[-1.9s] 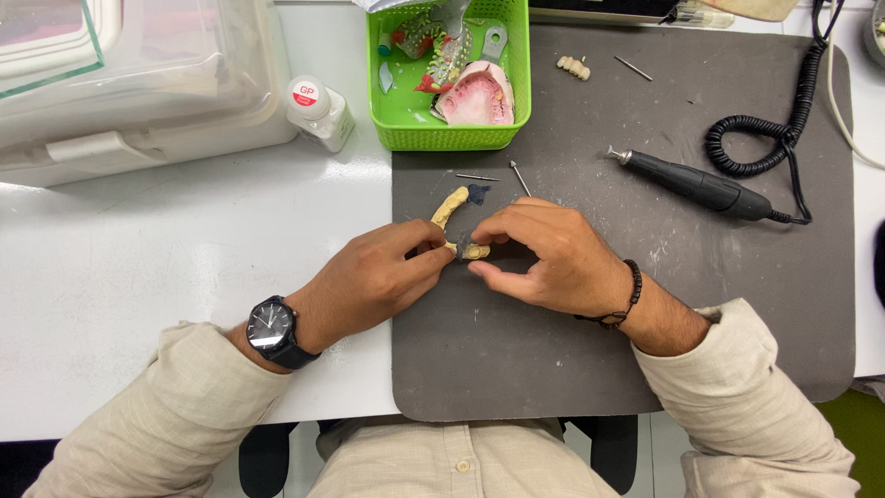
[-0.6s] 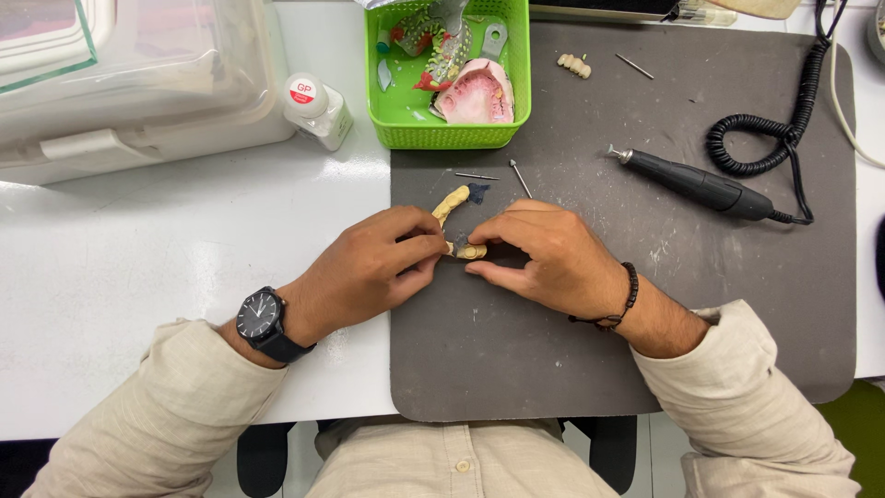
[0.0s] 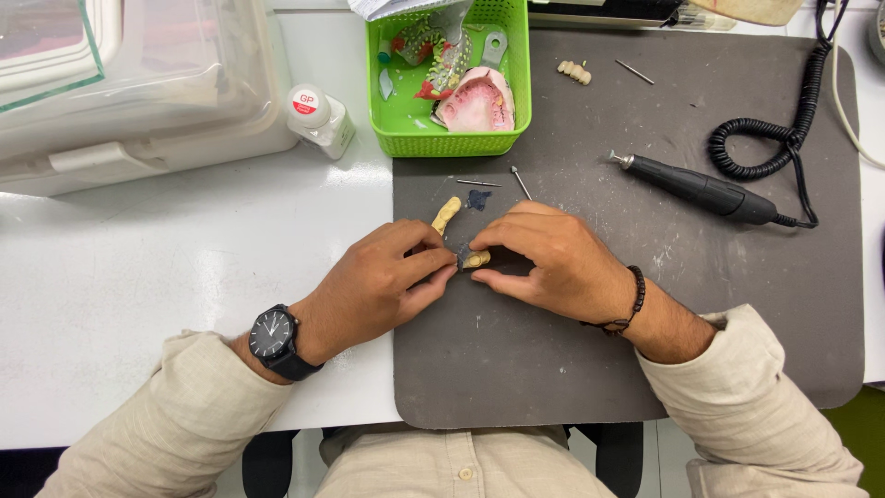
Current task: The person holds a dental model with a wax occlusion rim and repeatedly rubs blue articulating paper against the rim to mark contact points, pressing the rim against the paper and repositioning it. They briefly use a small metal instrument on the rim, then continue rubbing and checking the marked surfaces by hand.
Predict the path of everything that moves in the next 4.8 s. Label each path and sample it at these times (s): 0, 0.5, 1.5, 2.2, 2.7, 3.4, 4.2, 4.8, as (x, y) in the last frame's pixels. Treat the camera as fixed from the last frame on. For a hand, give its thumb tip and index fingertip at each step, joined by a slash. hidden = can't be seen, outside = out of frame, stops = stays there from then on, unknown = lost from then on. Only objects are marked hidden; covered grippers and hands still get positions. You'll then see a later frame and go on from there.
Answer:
yellow dental arch model: (441, 234) (442, 237) (449, 242) (468, 254) (487, 285) (483, 293) (480, 286) (480, 286)
blue articulating paper piece: (463, 255) (461, 258) (466, 269) (473, 283) (468, 281) (464, 281) (467, 329) (453, 209)
left hand: (447, 280)/(450, 262) (440, 280)/(446, 263) (448, 291)/(457, 273) (437, 288)/(469, 269) (448, 303)/(462, 259) (458, 304)/(463, 255) (436, 341)/(437, 363) (438, 292)/(442, 256)
right hand: (482, 276)/(478, 246) (485, 282)/(487, 248) (485, 283)/(476, 255) (497, 258)/(487, 234) (484, 286)/(477, 259) (477, 293)/(476, 280) (542, 276)/(526, 274) (497, 293)/(494, 267)

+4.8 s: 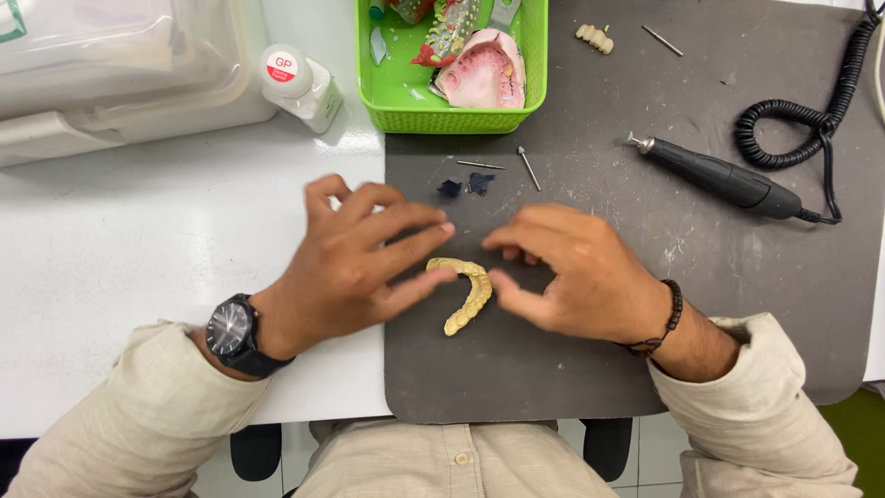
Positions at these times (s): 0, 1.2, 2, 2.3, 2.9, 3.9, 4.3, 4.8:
yellow dental arch model: (477, 277) (459, 253) stops
black rotary handpiece: (722, 178) (722, 178) (722, 178) (713, 165) (602, 295) (535, 348) (545, 308) (566, 287)
small ivory dental crown: hidden hidden (431, 233) (421, 216) (437, 244) (466, 286) (470, 298) (482, 323)
left hand: (433, 275)/(438, 238) (428, 254)/(437, 232) (435, 255)/(442, 222) (423, 233)/(429, 203) (436, 260)/(443, 229) (467, 307)/(476, 277) (469, 320)/(477, 290) (474, 341)/(487, 313)
right hand: (494, 278)/(493, 251) (456, 271)/(458, 238) (658, 179)/(693, 122) (686, 180)/(701, 134) (513, 244)/(532, 226) (490, 309)/(499, 261) (503, 299)/(511, 262) (460, 353)/(546, 312)

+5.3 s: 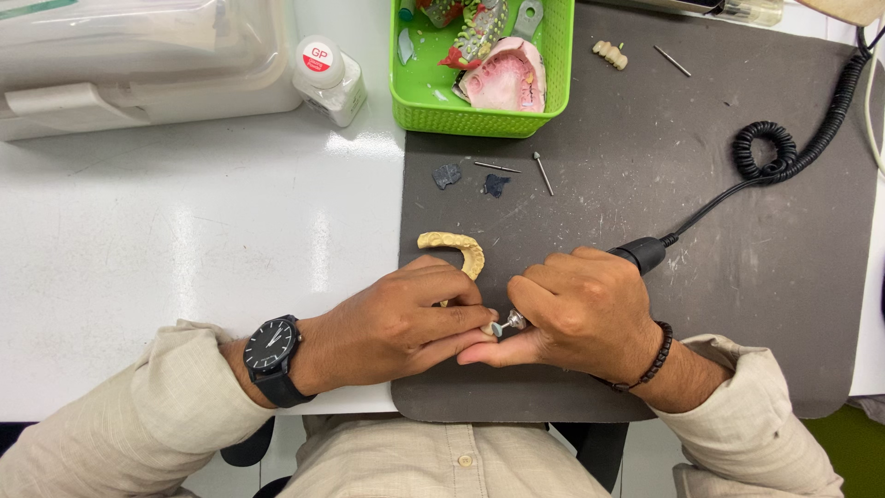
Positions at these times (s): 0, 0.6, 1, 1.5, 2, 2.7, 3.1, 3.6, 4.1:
black rotary handpiece: (581, 284) (583, 285) (584, 286) (584, 287) (584, 287) (583, 288) (582, 289) (589, 287) (669, 165)
small ivory dental crown: (488, 329) (488, 330) (488, 331) (488, 332) (488, 332) (488, 333) (487, 334) (489, 332) (452, 249)
left hand: (478, 347)/(493, 321) (475, 345)/(492, 323) (474, 346)/(491, 324) (476, 348)/(491, 325) (478, 350)/(491, 326) (476, 351)/(490, 327) (474, 352)/(491, 329) (477, 352)/(490, 326) (452, 264)/(454, 244)

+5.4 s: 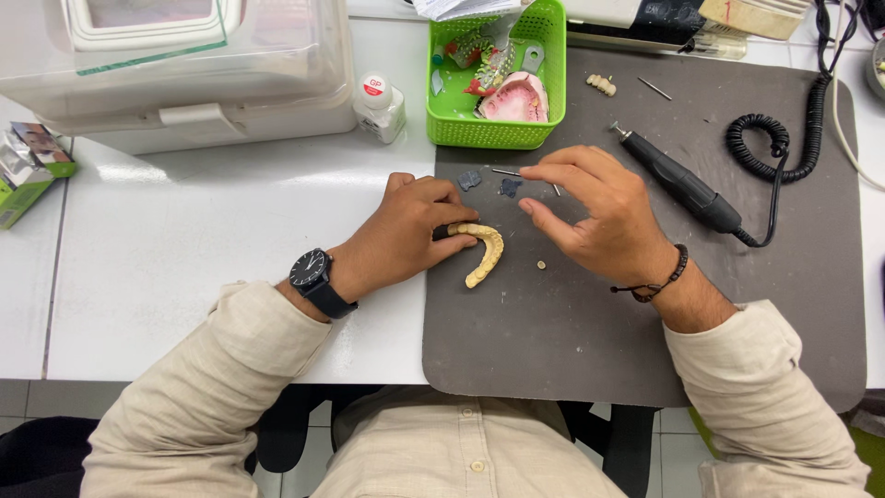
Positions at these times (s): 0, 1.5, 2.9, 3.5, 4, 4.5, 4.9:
yellow dental arch model: (492, 241) (495, 249) (499, 269) (500, 278) (502, 279) (495, 282) (507, 289)
small round dental crown: (541, 264) (541, 264) (541, 264) (541, 264) (532, 265) (524, 265) (518, 265)
left hand: (471, 247)/(476, 224) (466, 253)/(471, 242) (469, 277)/(488, 247) (466, 290)/(476, 272) (474, 284)/(480, 263) (465, 286)/(473, 270) (477, 306)/(480, 286)
right hand: (524, 206)/(525, 173) (493, 249)/(492, 230) (541, 259)/(542, 237) (531, 291)/(529, 245) (514, 300)/(508, 268) (539, 271)/(541, 254) (526, 273)/(527, 259)

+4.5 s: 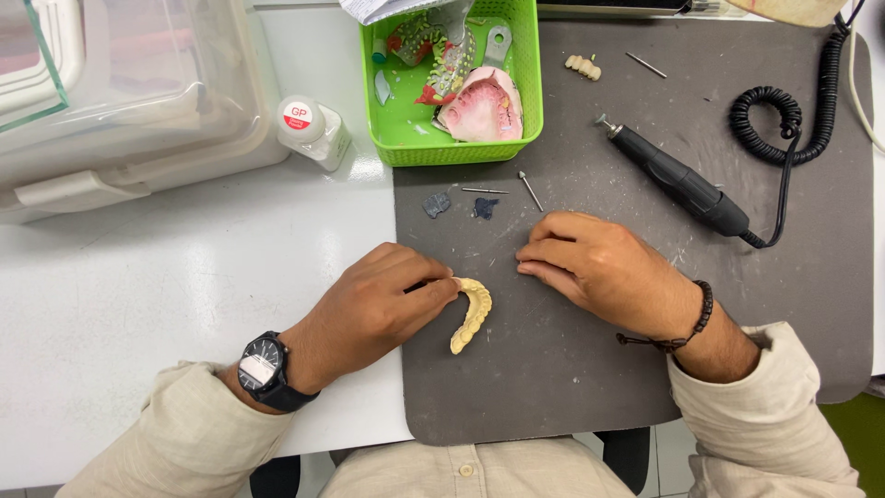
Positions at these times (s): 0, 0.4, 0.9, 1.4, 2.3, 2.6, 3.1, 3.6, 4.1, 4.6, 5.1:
yellow dental arch model: (478, 299) (492, 303) (495, 306) (494, 308) (493, 309) (493, 309) (489, 311) (481, 318) (483, 314) (467, 293) (465, 293)
small round dental crown: (508, 279) (502, 285) (502, 290) (480, 303) (479, 303) hidden hidden hidden hidden hidden hidden
left hand: (445, 305)/(453, 288) (461, 323)/(462, 304) (464, 333)/(480, 280) (463, 335)/(478, 268) (461, 337)/(453, 312) (463, 339)/(455, 314) (462, 326)/(461, 305) (468, 337)/(475, 292) (465, 335)/(463, 290) (448, 332)/(466, 307) (455, 327)/(464, 306)
right hand: (525, 276)/(525, 258) (511, 285)/(511, 271) (515, 295)/(511, 283) (487, 313)/(482, 281) (482, 317)/(480, 285) (483, 317)/(481, 289) (495, 334)/(483, 284) (492, 360)/(482, 290) (488, 329)/(492, 256) (504, 321)/(501, 284) (488, 317)/(485, 301)

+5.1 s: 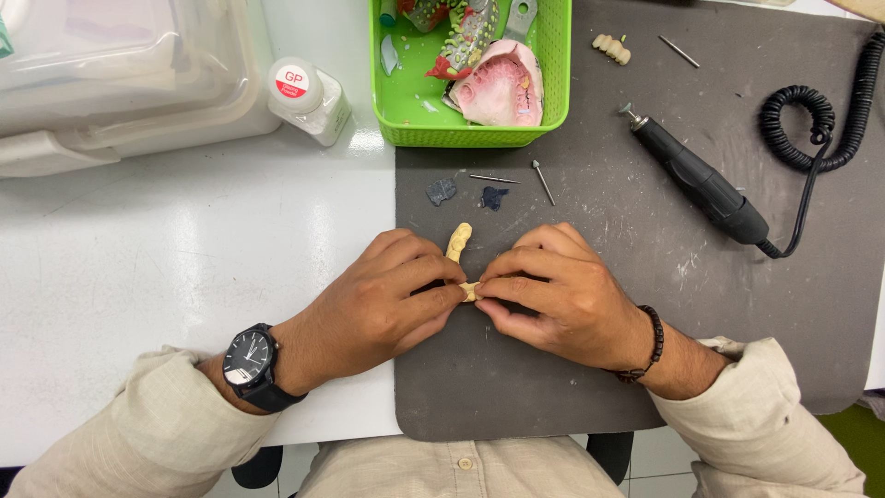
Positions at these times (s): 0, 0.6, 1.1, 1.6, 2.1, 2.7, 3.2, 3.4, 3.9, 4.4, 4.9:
yellow dental arch model: (463, 282) (466, 284) (465, 283) (465, 284) (464, 282) (463, 283) (462, 282) (455, 274) (452, 274) (442, 258) (442, 258)
blue articulating paper piece: (441, 191) (441, 191) (441, 191) (441, 191) (441, 191) (441, 191) (441, 191) (441, 191) (441, 191) (434, 174) (488, 218)
left hand: (450, 316)/(461, 296) (453, 316)/(463, 297) (453, 315)/(463, 295) (453, 315)/(463, 296) (449, 315)/(465, 295) (450, 315)/(462, 296) (449, 314)/(461, 295) (441, 305)/(451, 287) (419, 225)/(418, 198) (422, 187)/(424, 163) (460, 208)/(470, 204)
right hand: (485, 308)/(484, 293) (486, 310)/(485, 294) (486, 309)/(485, 291) (487, 309)/(484, 292) (488, 312)/(486, 301) (488, 312)/(482, 288) (490, 314)/(479, 285) (502, 309)/(493, 271) (513, 290)/(508, 256) (511, 214)/(516, 190) (496, 227)/(497, 182)

